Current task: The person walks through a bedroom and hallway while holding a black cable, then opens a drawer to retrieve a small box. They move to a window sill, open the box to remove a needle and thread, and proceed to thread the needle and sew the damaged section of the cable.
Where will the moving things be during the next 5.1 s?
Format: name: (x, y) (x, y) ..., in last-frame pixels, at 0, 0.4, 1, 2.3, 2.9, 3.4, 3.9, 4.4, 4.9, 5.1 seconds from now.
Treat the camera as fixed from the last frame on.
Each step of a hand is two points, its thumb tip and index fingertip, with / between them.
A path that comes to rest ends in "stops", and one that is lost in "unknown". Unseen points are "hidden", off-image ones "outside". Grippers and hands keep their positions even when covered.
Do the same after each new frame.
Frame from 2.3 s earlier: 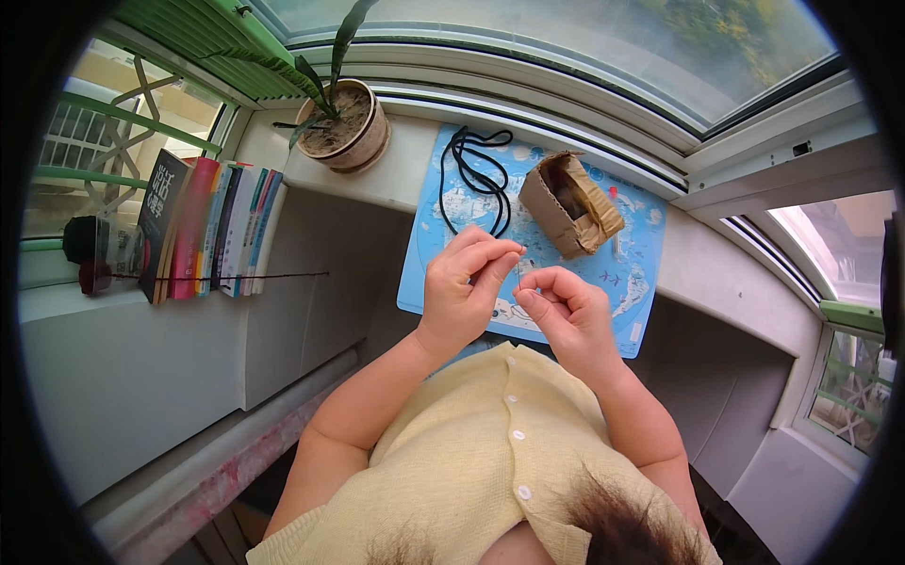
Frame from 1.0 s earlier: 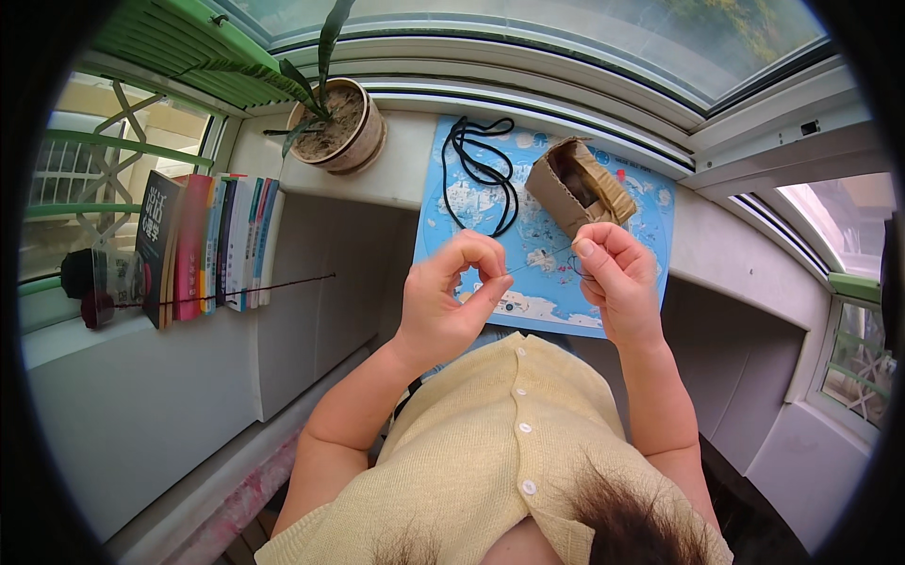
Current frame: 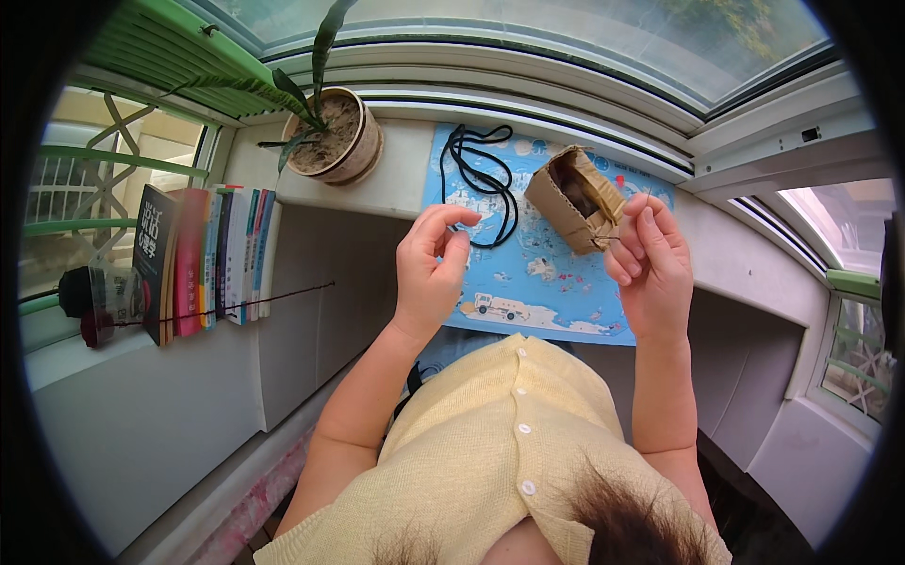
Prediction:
black cord: (481, 181) (486, 179) (542, 232) (797, 373) (830, 344) (836, 302) (814, 281) (808, 278) stops
sewing needle with thread: (617, 237) (572, 227) (602, 242) hidden hidden (843, 316) (838, 302) (820, 290) (821, 284) (821, 282)
left hand: (459, 238)/(475, 219) (471, 195)/(480, 182) (508, 334)/(511, 306) (728, 296)/(738, 295) (781, 293)/(785, 280) (841, 238)/(847, 242) (825, 306)/(825, 299) (818, 288)/(816, 292) (809, 276)/(810, 275) (808, 276)/(808, 272)
right hand: (649, 210)/(631, 208) (577, 239)/(557, 242) (600, 255)/(577, 268) (843, 456)/(837, 459) (866, 373)/(864, 367) (852, 312)/(847, 310) (844, 300)/(837, 306) (826, 281)/(820, 290) (824, 286)/(820, 284) (825, 281)/(821, 280)

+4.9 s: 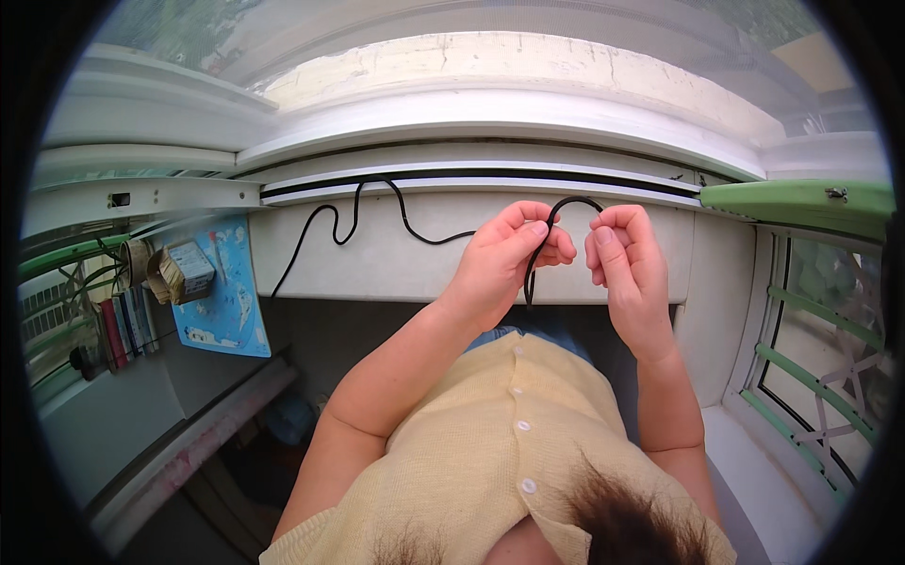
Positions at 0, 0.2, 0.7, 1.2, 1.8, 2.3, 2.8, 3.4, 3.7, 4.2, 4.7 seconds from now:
black cord: (452, 237) (451, 236) (431, 240) (438, 236) (436, 238) (432, 238) (426, 236) stops
sewing needle with thread: (594, 229) (590, 224) (753, 232) (541, 252) (536, 241) (540, 253) (540, 252) (538, 239) stops
left hand: (542, 221)/(559, 216) (538, 221)/(554, 210) (520, 224)/(541, 191) (516, 244)/(545, 197) (516, 255)/(529, 210) (518, 231)/(521, 246) (520, 238)/(524, 243) (518, 234)/(523, 233) (520, 233)/(524, 235) (513, 224)/(530, 230) (513, 223)/(533, 228)
right hand: (600, 234)/(594, 230) (606, 219)/(596, 220) (760, 229)/(755, 222) (552, 239)/(541, 239) (542, 230)/(522, 239) (549, 221)/(526, 227) (547, 223)/(529, 228) (554, 244)/(551, 233) (553, 245)/(550, 239) stops

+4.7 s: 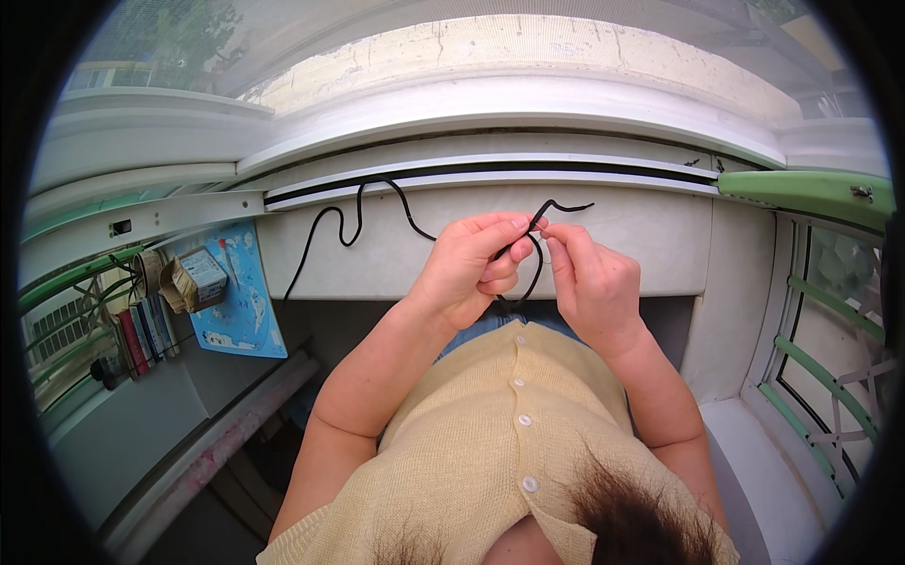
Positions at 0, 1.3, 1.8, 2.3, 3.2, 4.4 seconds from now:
black cord: (427, 236) (429, 237) (431, 237) (430, 237) (429, 236) (450, 241)
sewing needle with thread: (539, 234) (541, 235) (544, 237) (544, 237) (547, 238) (670, 221)
left hand: (519, 220)/(541, 224) (530, 231)/(536, 223) (533, 230)/(536, 223) (535, 231)/(533, 225) (532, 228)/(532, 221) (561, 274)/(565, 270)
right hand: (555, 242)/(553, 234) (559, 247)/(553, 233) (560, 254)/(551, 230) (558, 253)/(552, 230) (555, 251)/(556, 261) (697, 218)/(686, 206)

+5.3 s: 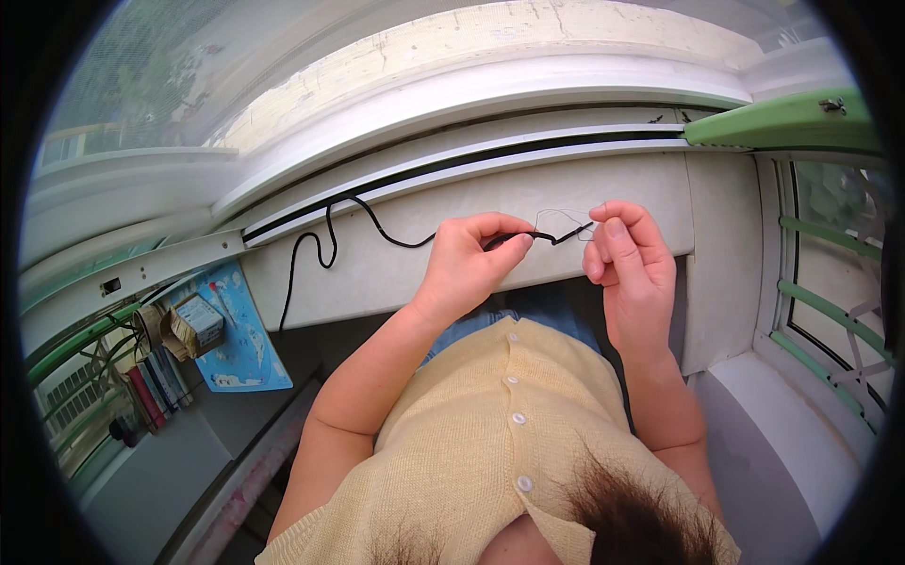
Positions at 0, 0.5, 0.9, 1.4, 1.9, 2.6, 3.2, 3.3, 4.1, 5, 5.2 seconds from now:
sewing needle with thread: (602, 210) (532, 227) (533, 226) (535, 223) (536, 221) (534, 219) (530, 226) (533, 222) (531, 221) (543, 229) (545, 236)
left hand: (529, 242)/(531, 234) (523, 230)/(529, 225) (525, 229)/(531, 224) (527, 232)/(534, 224) (529, 232)/(534, 223) (524, 223)/(534, 221) (521, 221)/(523, 229) (524, 223)/(527, 227) (524, 229)/(524, 221) (530, 235)/(535, 225) (530, 235)/(538, 223)
right hand: (614, 223)/(595, 213) (557, 248)/(549, 234) (558, 251)/(549, 234) (557, 253)/(550, 232) (558, 252)/(551, 229) (559, 247)/(552, 228) (554, 249)/(547, 230) (554, 251)/(547, 232) (554, 249)/(546, 225) (554, 239)/(548, 249) (551, 250)/(548, 261)

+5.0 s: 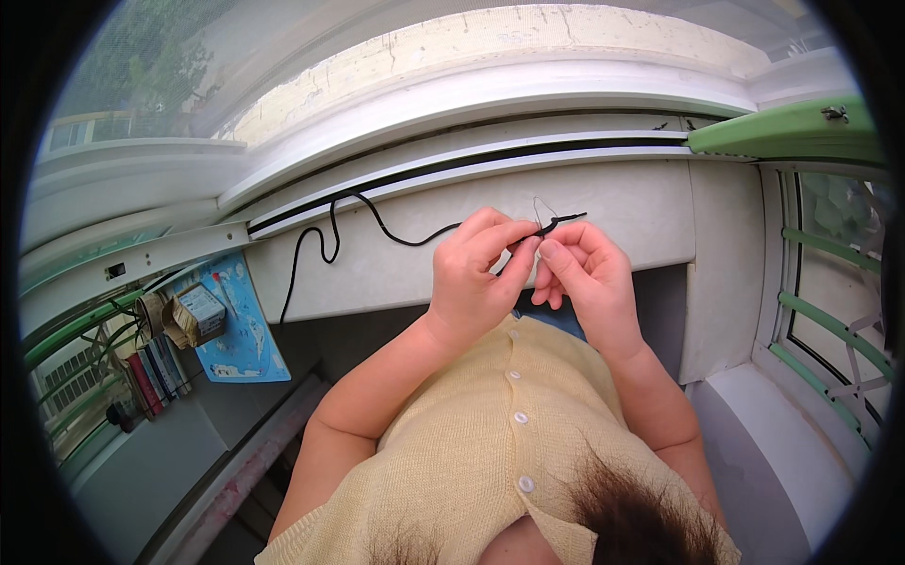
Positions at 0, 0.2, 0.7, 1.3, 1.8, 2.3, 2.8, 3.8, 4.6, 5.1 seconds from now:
sewing needle with thread: (540, 232) (542, 239) (572, 247) (541, 239) (538, 211) (552, 201) (554, 203) (566, 195) (554, 202) (552, 203)
right hand: (551, 242)/(545, 252) (548, 253)/(545, 264) (588, 257)/(581, 225) (553, 227)/(544, 229) (549, 208)/(543, 214) (563, 189)/(562, 189) (568, 193)/(567, 188) (580, 184)/(581, 182) (572, 187)/(570, 184) (567, 188)/(563, 188)

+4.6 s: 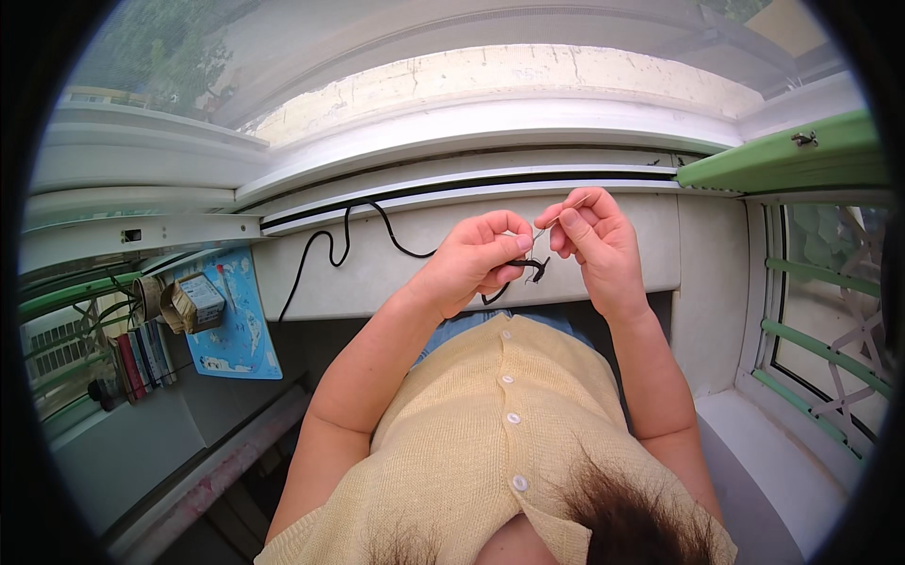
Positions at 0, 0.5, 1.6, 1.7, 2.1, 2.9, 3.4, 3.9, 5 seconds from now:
sewing needle with thread: (553, 222) (550, 223) (558, 236) (557, 235) (561, 226) (557, 223) (559, 216) (573, 209) (616, 236)
left hand: (527, 238)/(527, 244) (529, 238)/(539, 243) (523, 234)/(523, 234) (530, 238)/(531, 237) (536, 254)/(533, 243) (536, 238)/(537, 241) (516, 224)/(515, 226) (514, 216)/(519, 218) (521, 219)/(525, 225)
right hand: (569, 210)/(568, 207) (564, 211)/(561, 210) (577, 217)/(568, 218) (579, 215)/(571, 214) (582, 208)/(576, 207) (573, 212)/(566, 209) (585, 207)/(579, 203) (598, 193)/(586, 186) (657, 215)/(631, 200)

